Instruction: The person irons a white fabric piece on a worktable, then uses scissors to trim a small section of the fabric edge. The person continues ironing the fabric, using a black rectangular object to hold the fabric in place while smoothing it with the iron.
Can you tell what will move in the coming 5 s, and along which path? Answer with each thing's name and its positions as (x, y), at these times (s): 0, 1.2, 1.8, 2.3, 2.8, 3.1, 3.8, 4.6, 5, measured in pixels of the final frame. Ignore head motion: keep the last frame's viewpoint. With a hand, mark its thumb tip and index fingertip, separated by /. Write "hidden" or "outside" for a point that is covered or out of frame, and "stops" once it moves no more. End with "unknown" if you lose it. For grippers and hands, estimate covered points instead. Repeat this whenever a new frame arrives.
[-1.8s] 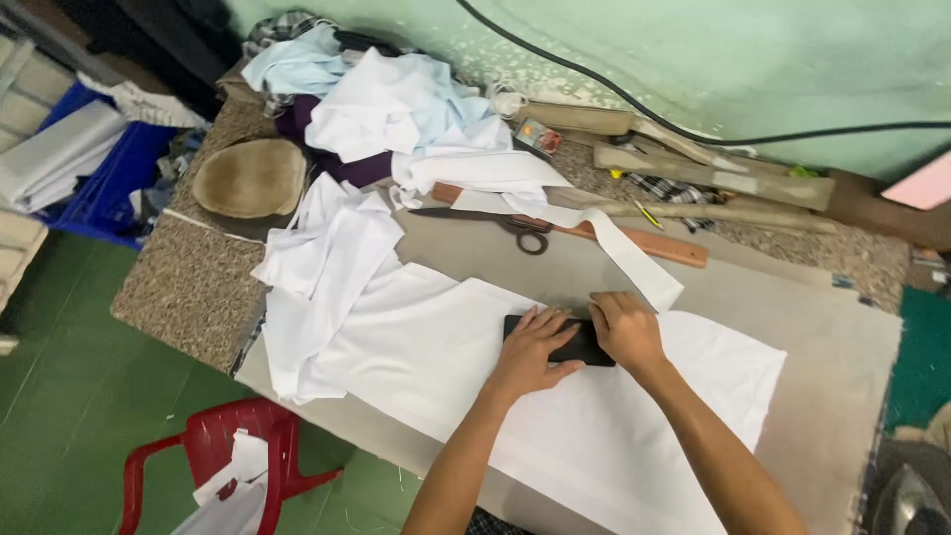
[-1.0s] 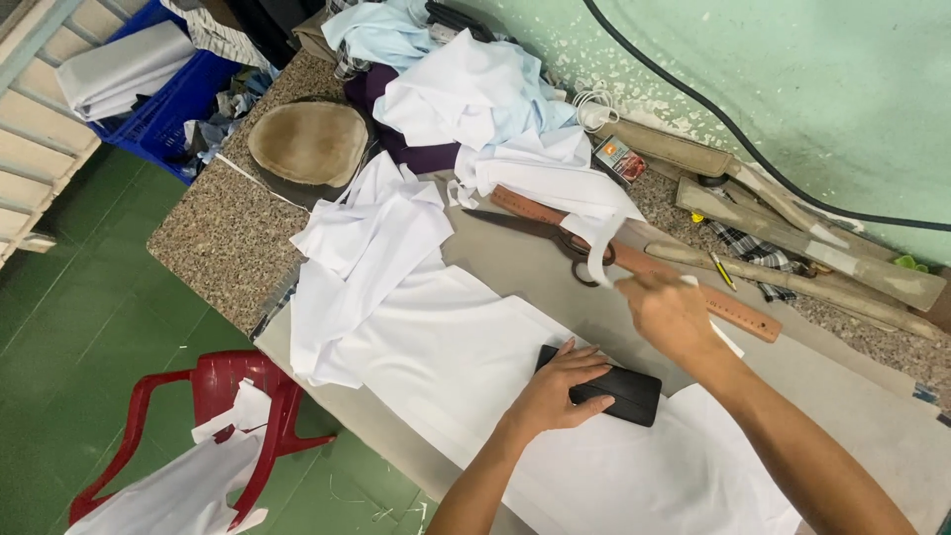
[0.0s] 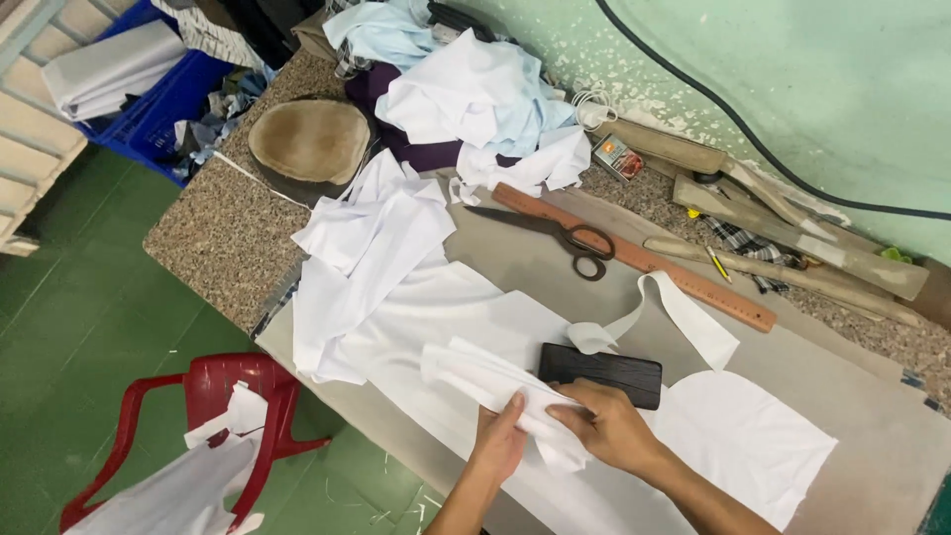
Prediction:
long narrow white fabric strip: (654, 294) (616, 303) (617, 292) (607, 295) (595, 296) (589, 291) (589, 311) stops
folded white fabric scrap: (502, 395) (445, 220) stops
flat beige collar template: (799, 238) (799, 238) (783, 257) (731, 333) stops
small curved white fabric piece: hidden hidden hidden hidden hidden hidden (597, 466) (476, 458) (426, 427)
small curved white fabric piece: hidden hidden hidden hidden hidden hidden (601, 432) (425, 404) (379, 409)
left hand: (519, 396)/(518, 370) (544, 297)/(541, 271) (613, 270)/(616, 255) (599, 276)/(601, 264) (597, 265)/(599, 256) (561, 273)/(568, 265) (589, 436)/(593, 440) (412, 415)/(418, 412) (369, 418)/(374, 419)
right hand: (553, 411)/(546, 394) (624, 307)/(623, 301) (741, 233)/(749, 214) (662, 319)/(679, 299) (696, 210)/(704, 214) (743, 201)/(743, 226) (602, 463)/(602, 433) (495, 463)/(498, 451) (443, 431)/(453, 422)

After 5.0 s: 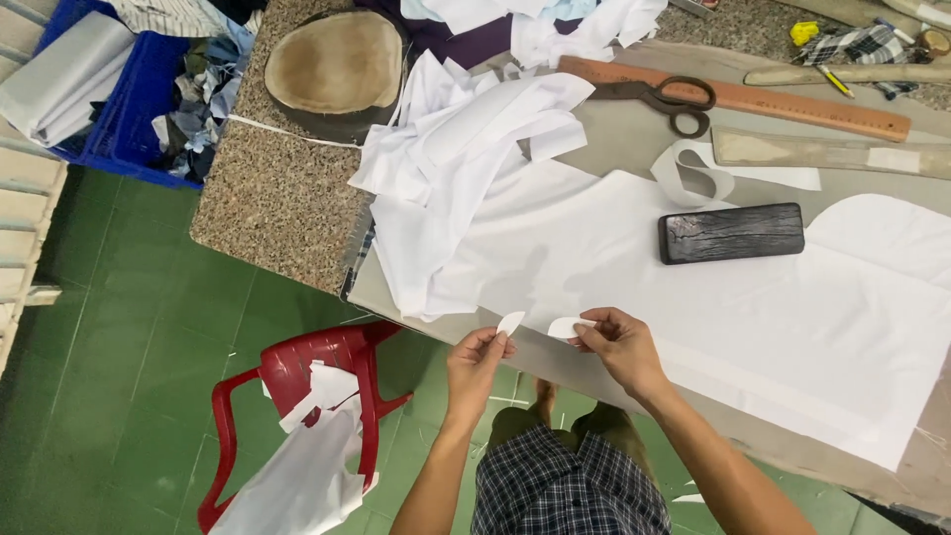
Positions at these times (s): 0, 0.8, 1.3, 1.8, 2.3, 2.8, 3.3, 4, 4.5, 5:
small curved white fabric piece: (566, 327) (722, 376) (736, 373) hidden hidden hidden hidden hidden hidden hidden
small curved white fabric piece: (510, 322) (584, 322) stops
left hand: (501, 335)/(506, 335) (570, 326)/(562, 330) (655, 404)/(648, 388) (827, 465)/(796, 402) (906, 517)/(905, 460) (893, 477)/(879, 424) (873, 493)/(858, 440) (880, 494)/(863, 431) stops
right hand: (578, 329)/(581, 320) (690, 401)/(704, 382) outside outside outside outside outside outside outside outside

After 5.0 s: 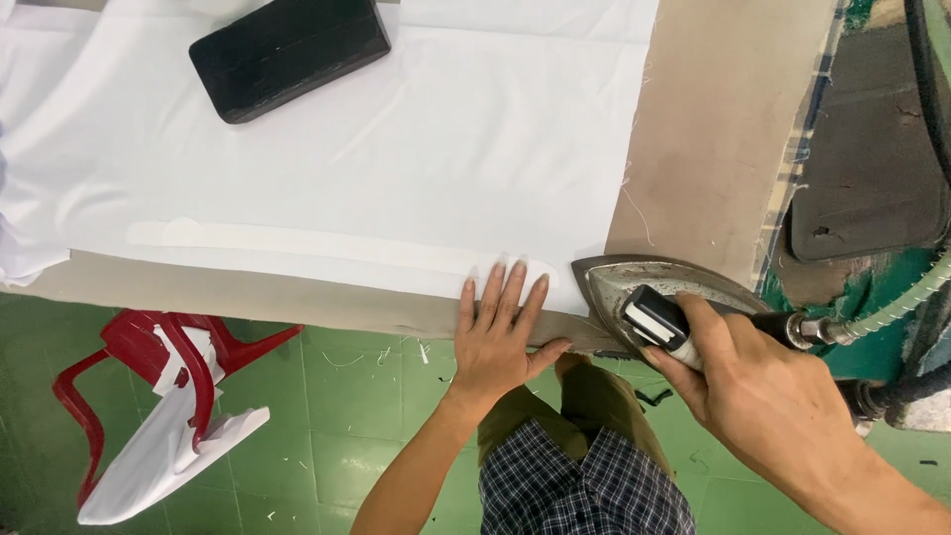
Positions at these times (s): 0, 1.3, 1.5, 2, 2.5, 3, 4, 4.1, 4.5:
left hand: (575, 338)/(547, 277) (574, 340)/(547, 279) (575, 340)/(547, 280) (578, 347)/(544, 280) (577, 345)/(551, 278) (579, 345)/(553, 279) (552, 339)/(521, 271) (552, 338)/(520, 270) (553, 331)/(522, 266)
right hand: (654, 365)/(685, 297) (647, 377)/(670, 300) (642, 377)/(665, 304) (642, 383)/(665, 311) (653, 391)/(679, 314) (640, 390)/(662, 310) (636, 382)/(665, 323) stops

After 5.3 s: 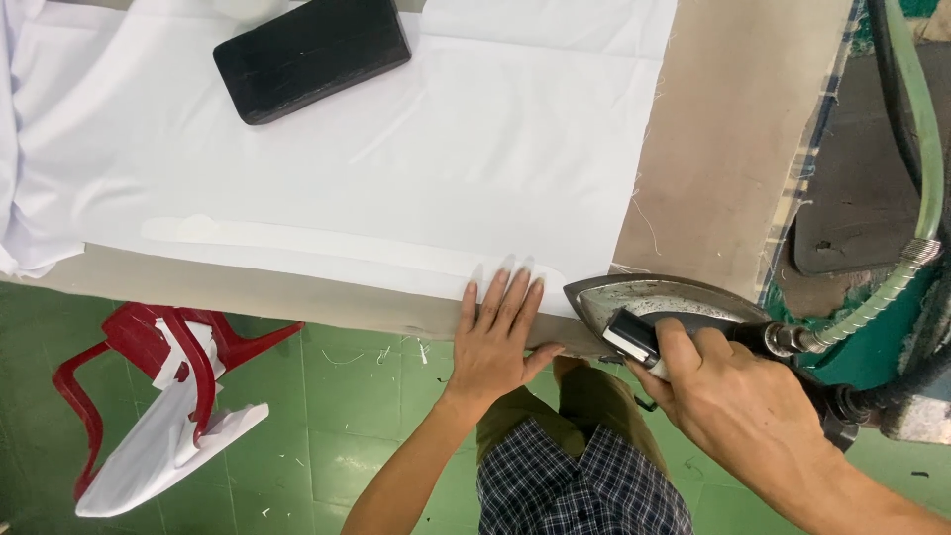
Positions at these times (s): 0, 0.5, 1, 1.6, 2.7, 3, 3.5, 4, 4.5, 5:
steam iron: (660, 327) (682, 325) (897, 232) (889, 215) stops
large dark tailor's scissors: hidden hidden hidden outside outside (648, 442) (597, 428) (482, 382) (406, 335) (408, 338)
small curved white fabric piece: hidden (547, 278) (547, 278) (547, 278) (547, 278) (547, 278) (567, 278) (560, 293) (575, 289) (585, 285)
left hand: (566, 343)/(541, 280) (559, 341)/(524, 278) (652, 375)/(632, 296) (535, 316)/(513, 252) (344, 272)/(350, 258) (507, 276)/(520, 268) (540, 264)/(579, 260) (573, 293)/(541, 286) (582, 282)/(564, 281) (596, 280)/(572, 274)
right hand: (641, 384)/(667, 326) (659, 369)/(709, 334) (933, 161)/outside (662, 90)/(680, 64) outside (544, 428)/(605, 439) (518, 423)/(556, 426) (410, 391)/(422, 365) (339, 337)/(336, 330) (343, 342)/(357, 334)

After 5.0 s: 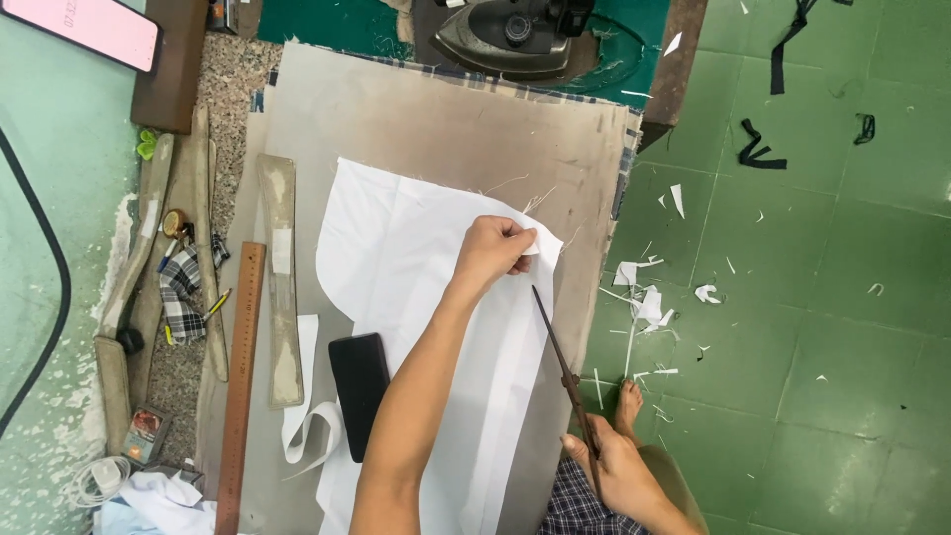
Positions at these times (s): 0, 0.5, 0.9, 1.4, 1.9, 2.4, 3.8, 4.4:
large dark tailor's scissors: (571, 383) (603, 344) (515, 239) (496, 309) (553, 395) (539, 406) (538, 404) (535, 391)
small curved white fabric piece: (530, 244) (524, 286) (508, 377) (484, 394) (460, 424) (454, 409) (445, 426) (451, 431)
left hand: (532, 233)/(522, 252) (514, 277)/(520, 274) (498, 375)/(507, 374) (482, 395)/(482, 383) (450, 426)/(465, 432) (438, 413)/(453, 415) (441, 426)/(450, 428) (442, 429)/(451, 437)
right hand: (569, 438)/(572, 427) (584, 411)/(586, 384) (510, 357)/(516, 308) (579, 337)/(537, 331) (630, 408)/(596, 407) (622, 424)/(591, 407) (618, 419)/(598, 396) (612, 402)/(605, 383)

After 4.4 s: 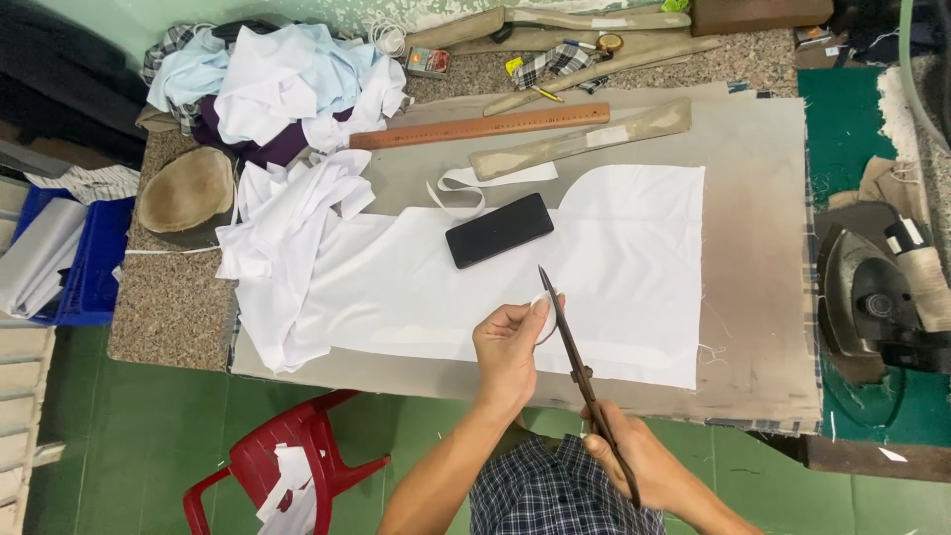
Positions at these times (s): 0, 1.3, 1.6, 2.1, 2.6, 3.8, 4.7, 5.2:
large dark tailor's scissors: (581, 374) (577, 286) (541, 364) (531, 370) (535, 364) (564, 141) stops
small curved white fabric piece: (544, 314) (506, 360) (460, 309) (471, 304) (472, 300) (417, 308) (453, 315) (599, 352)
left hand: (544, 306)/(541, 314) (517, 357)/(522, 345) (470, 307)/(479, 301) (479, 304)/(480, 301) (481, 298)/(486, 293) (420, 308)/(431, 315) (457, 321)/(466, 318) (602, 361)/(604, 371)
right hand: (586, 439)/(579, 433) (538, 362)/(554, 334) (551, 431)/(536, 399) (542, 437)/(528, 417) (544, 435)/(532, 414) (543, 282)/(545, 283) (492, 439)/(518, 440) (903, 289)/outside

